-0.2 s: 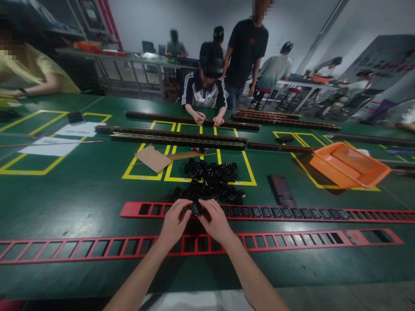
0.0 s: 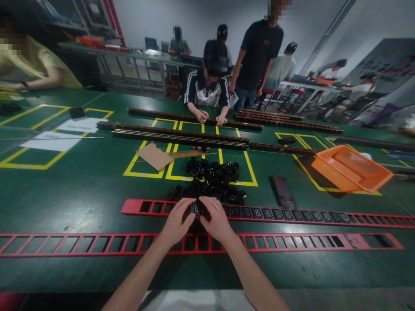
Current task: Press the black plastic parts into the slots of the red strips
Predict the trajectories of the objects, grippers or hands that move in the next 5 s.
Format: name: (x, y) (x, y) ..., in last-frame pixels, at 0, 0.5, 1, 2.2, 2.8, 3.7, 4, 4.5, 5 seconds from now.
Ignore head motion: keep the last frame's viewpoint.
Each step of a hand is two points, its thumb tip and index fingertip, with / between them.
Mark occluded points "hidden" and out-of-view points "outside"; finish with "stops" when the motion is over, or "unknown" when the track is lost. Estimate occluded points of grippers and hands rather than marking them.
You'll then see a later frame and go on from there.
right hand: (202, 215)/(197, 199) (201, 216)/(193, 203) (200, 218)/(191, 205) (194, 219)/(192, 206) (196, 217)/(192, 205) stops

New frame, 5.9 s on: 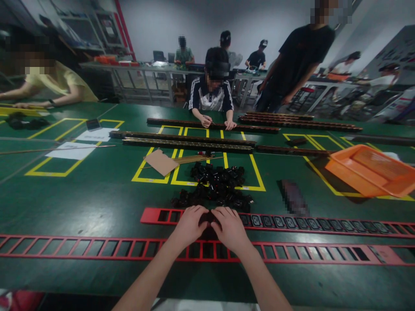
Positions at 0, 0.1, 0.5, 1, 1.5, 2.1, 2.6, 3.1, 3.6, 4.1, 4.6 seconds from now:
small black plastic part: hidden hidden hidden hidden hidden (201, 177) (190, 197) (193, 212) (200, 215) stops
left hand: (205, 222)/(210, 213) (204, 221)/(209, 214) (203, 222)/(208, 216) (203, 202)/(204, 197) (199, 178)/(198, 175) (202, 176)/(202, 172) (196, 199)/(194, 187) (199, 217)/(197, 208) (203, 224)/(204, 207) (196, 220)/(199, 203) (196, 222)/(201, 205)
right hand: (214, 222)/(210, 211) (214, 221)/(210, 211) (215, 223)/(210, 212) (212, 224)/(209, 213) (211, 224)/(209, 212) (211, 223)/(209, 211) (210, 223)/(209, 212) (203, 222)/(199, 207) (204, 223)/(202, 205) (204, 222)/(200, 206) (206, 223)/(203, 213)

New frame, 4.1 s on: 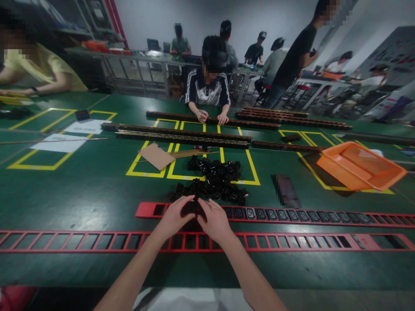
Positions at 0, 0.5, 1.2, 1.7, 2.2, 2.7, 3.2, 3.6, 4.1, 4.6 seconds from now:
left hand: (192, 213)/(196, 196) (192, 215)/(197, 198) (195, 217)/(198, 205) (195, 215)/(197, 203) (194, 215)/(198, 205) (194, 213)/(199, 205) (192, 215)/(198, 206) (191, 215)/(193, 206) stops

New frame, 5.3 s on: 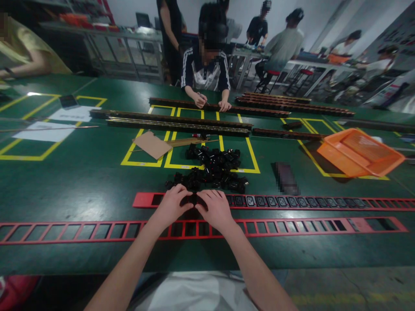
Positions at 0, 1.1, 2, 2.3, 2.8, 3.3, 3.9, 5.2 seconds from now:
long red slotted strip, partly filled: (288, 201) (297, 201) (304, 202) stops
small black plastic part: (194, 200) (205, 199) (205, 199) (205, 199) (205, 199) (205, 199) (205, 199) hidden
small black plastic part: hidden hidden hidden (227, 165) (231, 164) (230, 166) (225, 178) (223, 186)
left hand: (191, 203)/(192, 195) (202, 203)/(203, 194) (202, 203)/(203, 193) (203, 203)/(203, 194) (203, 203)/(203, 193) (203, 203)/(203, 193) (203, 205)/(204, 193) (188, 206)/(191, 193)
right hand: (198, 204)/(196, 194) (229, 182)/(224, 175) (229, 164)/(227, 162) (229, 167)/(226, 163) (234, 168)/(229, 163) (234, 171)/(234, 158) (223, 182)/(228, 173) (220, 189)/(225, 182)

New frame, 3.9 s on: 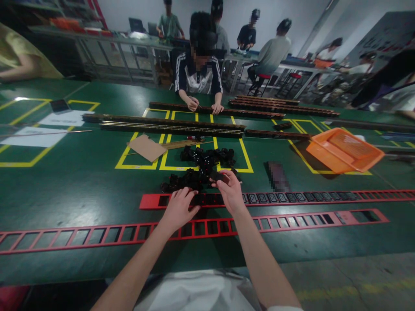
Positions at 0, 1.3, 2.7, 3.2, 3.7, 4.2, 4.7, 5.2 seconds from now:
long red slotted strip, partly filled: (292, 197) (295, 196) (300, 196) stops
small black plastic part: (219, 177) (217, 185) (197, 186) (209, 187) (219, 181) (213, 188) (206, 192) (196, 201)
left hand: (198, 205)/(199, 193) (183, 207)/(186, 193) (191, 208)/(192, 196) (192, 210)/(193, 196) (193, 209)/(192, 195) (192, 210)/(192, 195) stops
right hand: (217, 181)/(221, 173) (214, 188)/(218, 181) (191, 189)/(195, 181) (206, 192)/(211, 182) (216, 186)/(221, 177) (212, 193)/(214, 181) (205, 200)/(201, 186) (200, 209)/(194, 195)

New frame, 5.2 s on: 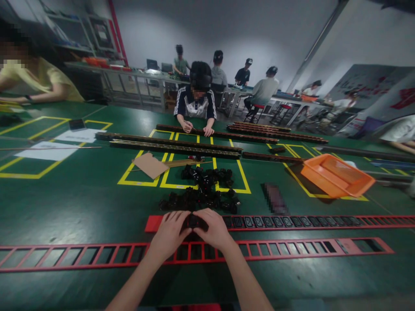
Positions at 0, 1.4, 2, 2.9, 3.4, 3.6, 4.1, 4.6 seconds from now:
right hand: (196, 230)/(192, 215) (197, 230)/(193, 216) (196, 229)/(195, 217) (196, 227)/(194, 218) (196, 227)/(194, 218) (196, 227)/(194, 218) (195, 228)/(196, 221) (207, 195)/(205, 195)

